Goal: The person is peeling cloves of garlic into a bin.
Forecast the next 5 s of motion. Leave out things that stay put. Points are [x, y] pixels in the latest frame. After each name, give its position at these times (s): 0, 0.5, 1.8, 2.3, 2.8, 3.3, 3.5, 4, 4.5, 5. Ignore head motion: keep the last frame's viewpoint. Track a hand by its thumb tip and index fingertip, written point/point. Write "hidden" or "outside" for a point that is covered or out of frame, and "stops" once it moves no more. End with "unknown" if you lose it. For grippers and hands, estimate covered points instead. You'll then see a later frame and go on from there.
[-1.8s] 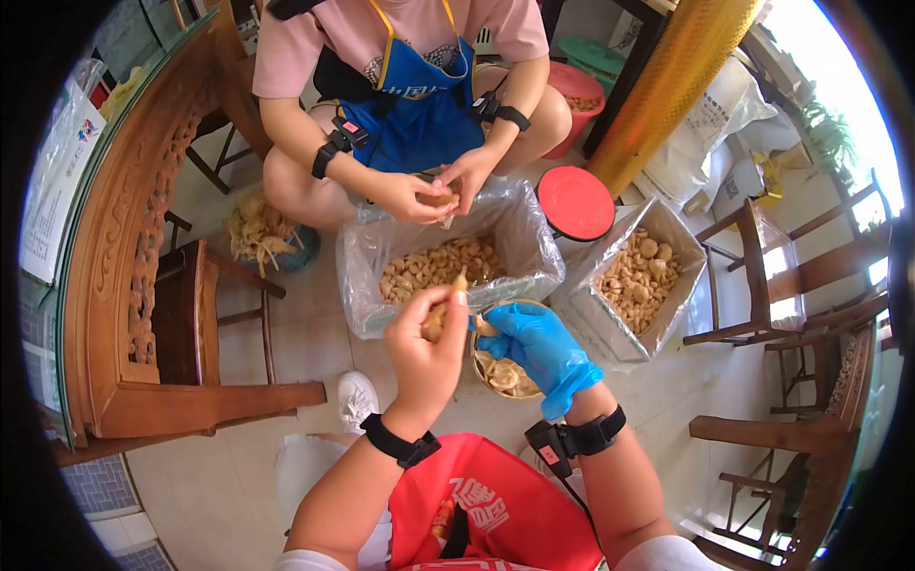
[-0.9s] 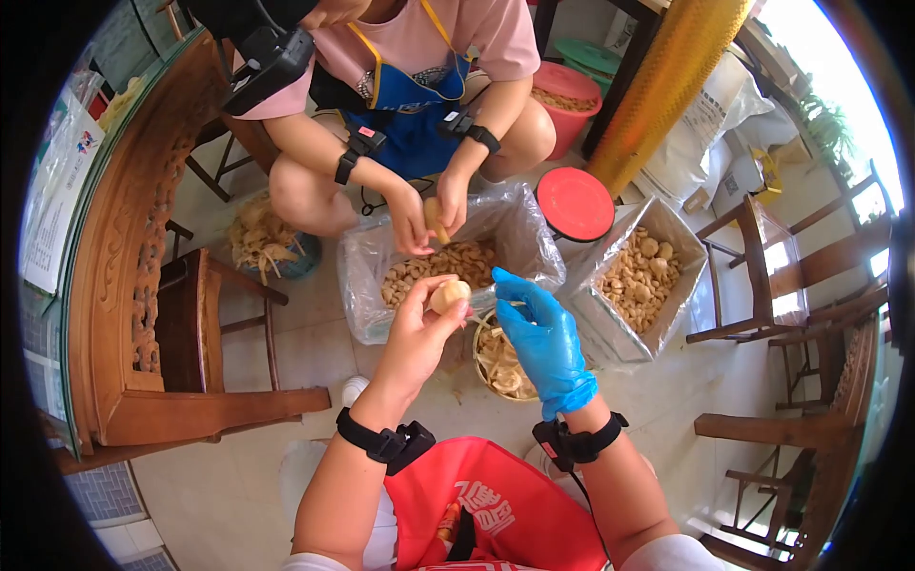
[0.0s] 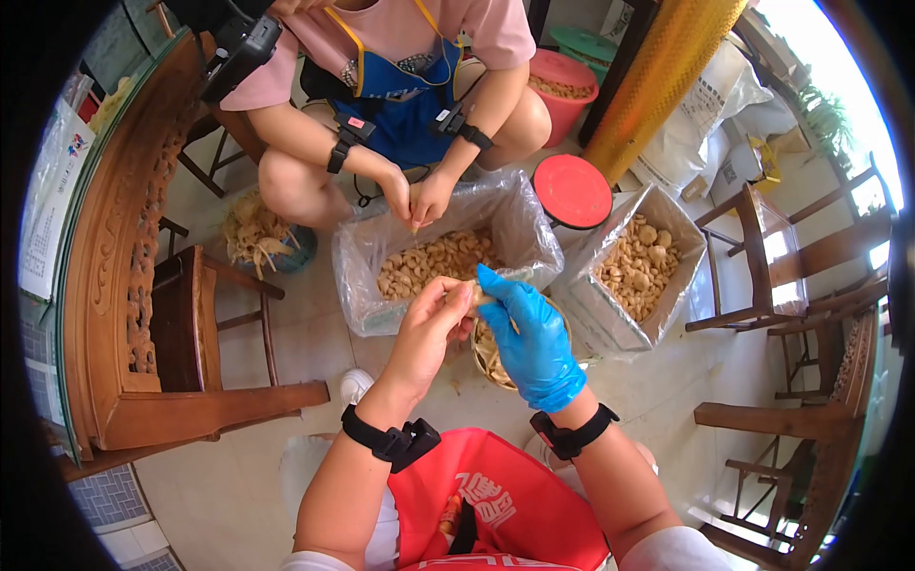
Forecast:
partly peeled garlic bulb: [466, 300] [463, 297] [473, 301] [468, 304] [471, 316] [473, 315] [475, 315] [479, 319] [465, 315] hidden
left hand: [466, 289]/[473, 300] [461, 292]/[465, 285] [485, 308]/[482, 291] [442, 279]/[464, 295] [454, 291]/[458, 316] [460, 295]/[460, 317] [464, 296]/[465, 316] [465, 300]/[479, 312] [449, 284]/[473, 300] [476, 305]/[474, 329]
right hand: [485, 312]/[486, 280] [535, 269]/[529, 271] [489, 318]/[485, 268] [475, 334]/[479, 265] [476, 336]/[479, 299] [485, 326]/[480, 286] [489, 320]/[481, 285] [544, 270]/[530, 277] [484, 306]/[475, 258] [474, 317]/[476, 303]

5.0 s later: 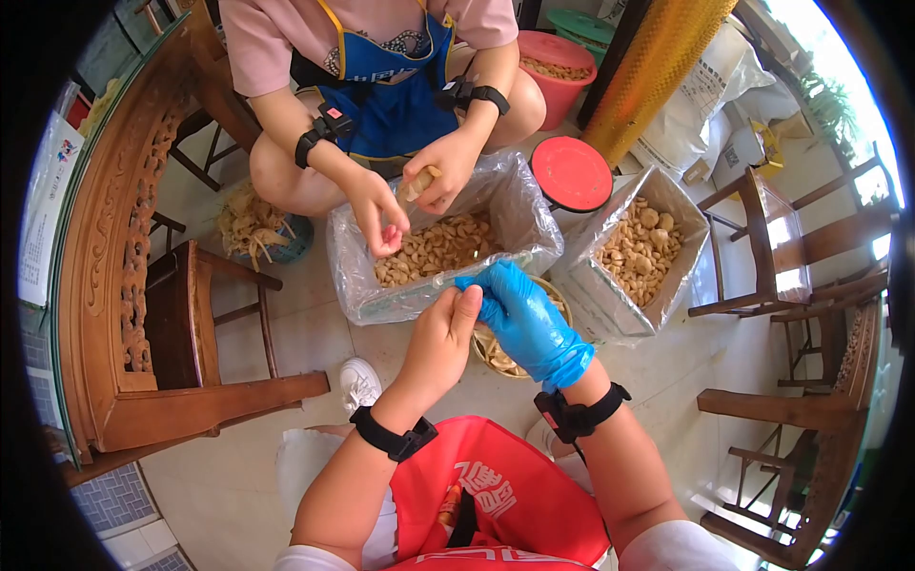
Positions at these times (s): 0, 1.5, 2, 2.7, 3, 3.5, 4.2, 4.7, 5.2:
partly peeled garlic bulb: hidden hidden hidden hidden [483, 306] [472, 312] [456, 320] [465, 313] [470, 313]
left hand: [471, 290]/[470, 315] [466, 299]/[466, 299] [465, 295]/[465, 297] [475, 294]/[475, 290] [477, 292]/[486, 298] [468, 284]/[474, 298] [449, 268]/[467, 291] [450, 271]/[472, 293] [455, 283]/[479, 300]
right hand: [468, 303]/[471, 288] [471, 308]/[476, 315] [476, 288]/[475, 317] [492, 276]/[476, 315] [507, 269]/[484, 309] [479, 284]/[469, 309] [466, 307]/[477, 315] [479, 286]/[469, 305] [490, 279]/[468, 298]

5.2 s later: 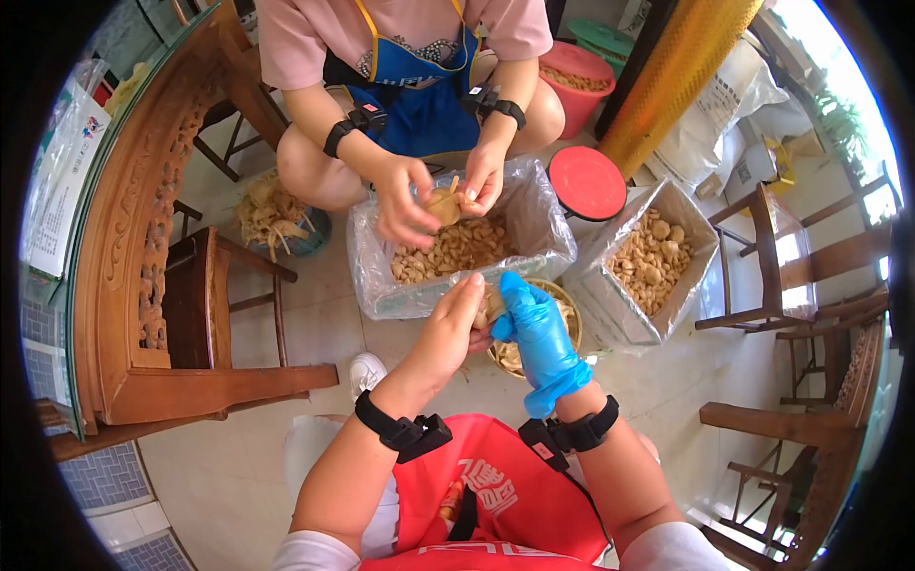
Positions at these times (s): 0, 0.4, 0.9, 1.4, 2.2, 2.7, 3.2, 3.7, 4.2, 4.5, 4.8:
left hand: [475, 279]/[496, 296] [478, 274]/[503, 289] [486, 278]/[503, 294] [462, 265]/[487, 279] [481, 275]/[492, 295] [488, 285]/[491, 315] [492, 306]/[483, 278] [493, 311]/[479, 296] [443, 288]/[422, 254] [475, 362]/[459, 335] [460, 369]/[442, 342]
right hand: [508, 277]/[486, 295] [527, 268]/[503, 294] [533, 264]/[513, 288] [551, 259]/[528, 275] [498, 296]/[497, 274] [514, 290]/[517, 281] [490, 289]/[492, 274] [532, 271]/[535, 277] [525, 267]/[541, 242] [508, 315]/[519, 307] [515, 334]/[527, 327]

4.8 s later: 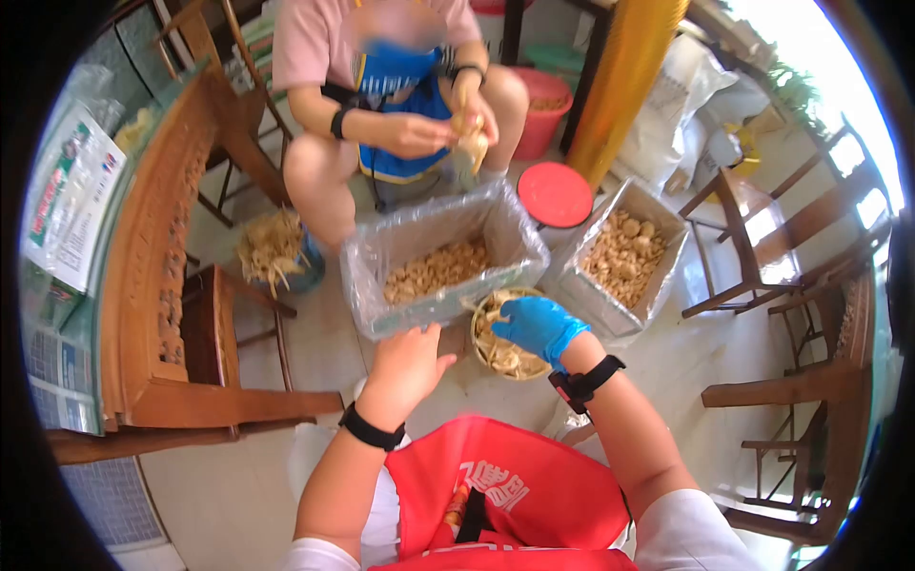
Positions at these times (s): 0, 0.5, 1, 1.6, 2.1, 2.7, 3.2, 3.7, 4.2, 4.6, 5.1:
right hand: [495, 329]/[507, 324] [518, 412]/[524, 385] [533, 479]/[535, 445] [464, 268]/[495, 210] [458, 238]/[470, 234] [455, 259]/[467, 245] [443, 266]/[474, 269] [456, 286]/[488, 277] [474, 285]/[505, 289] [457, 298]/[478, 291] [431, 291]/[467, 292]

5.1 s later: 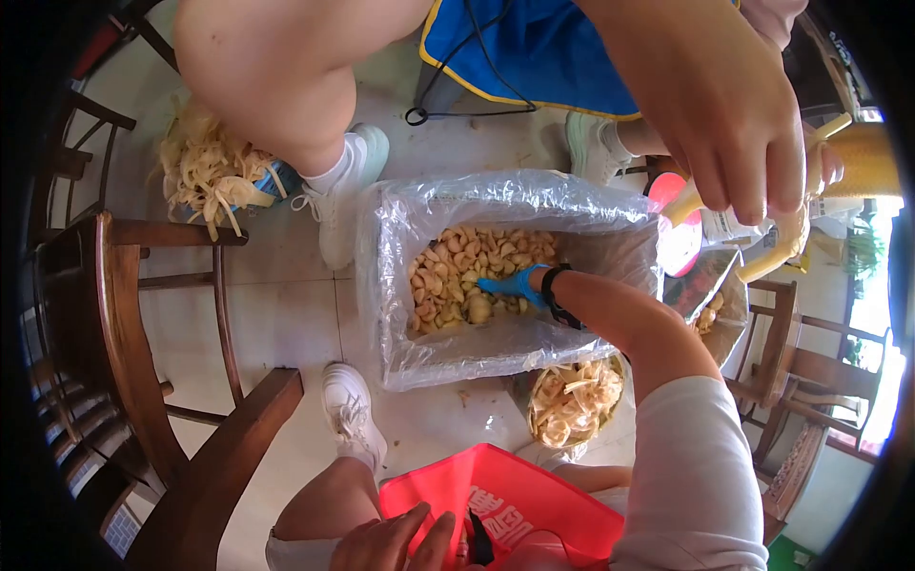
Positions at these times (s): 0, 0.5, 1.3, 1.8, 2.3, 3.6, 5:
whole garlic bulb with stem: hidden hidden hidden [530, 268] [561, 279] [578, 274] hidden
left hand: outside/[442, 524] outside/[457, 528] outside outside outside outside [567, 557]/[537, 551]
right hand: [477, 286]/[512, 286] [483, 271]/[499, 280] [438, 321]/[424, 301] [550, 212]/[519, 227] [584, 252]/[557, 242] [565, 218]/[566, 233] [692, 366]/[702, 344]

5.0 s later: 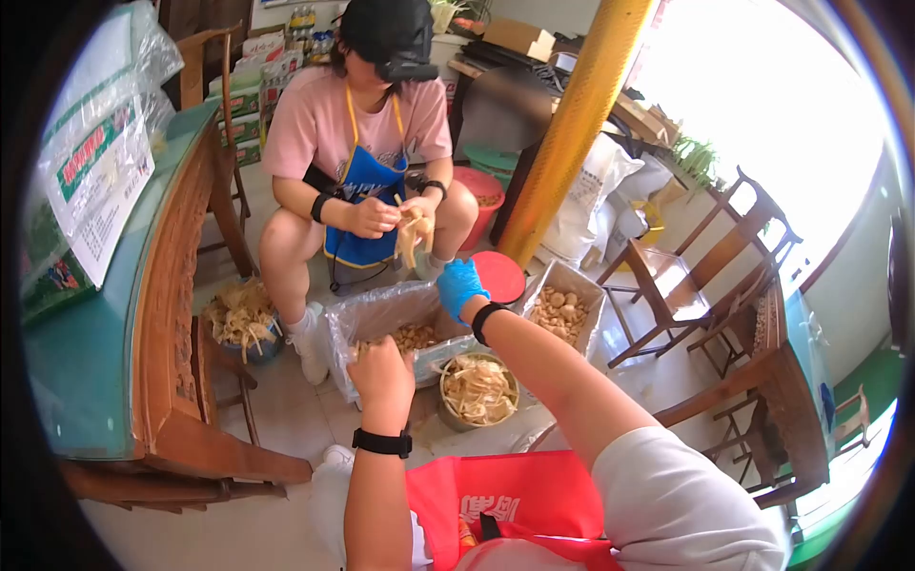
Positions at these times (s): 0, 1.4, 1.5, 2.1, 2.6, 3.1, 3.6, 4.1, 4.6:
whole garlic bulb with stem: hidden hidden hidden [675, 315] [508, 405] [453, 364] [462, 347] stops
left hand: [411, 367]/[391, 363] [472, 347]/[472, 327] [488, 351]/[481, 325] [422, 356]/[409, 348] [435, 365]/[428, 354] [468, 363]/[452, 343] [472, 348]/[457, 337] [459, 345]/[457, 334] [463, 331]/[459, 329]
right hand: [443, 296]/[448, 289] [422, 351]/[427, 347] [424, 345]/[428, 343] [665, 296]/[672, 298] [527, 376]/[526, 387] [460, 340]/[467, 352] [471, 323]/[465, 328] [463, 330]/[463, 339] [479, 321]/[465, 326]

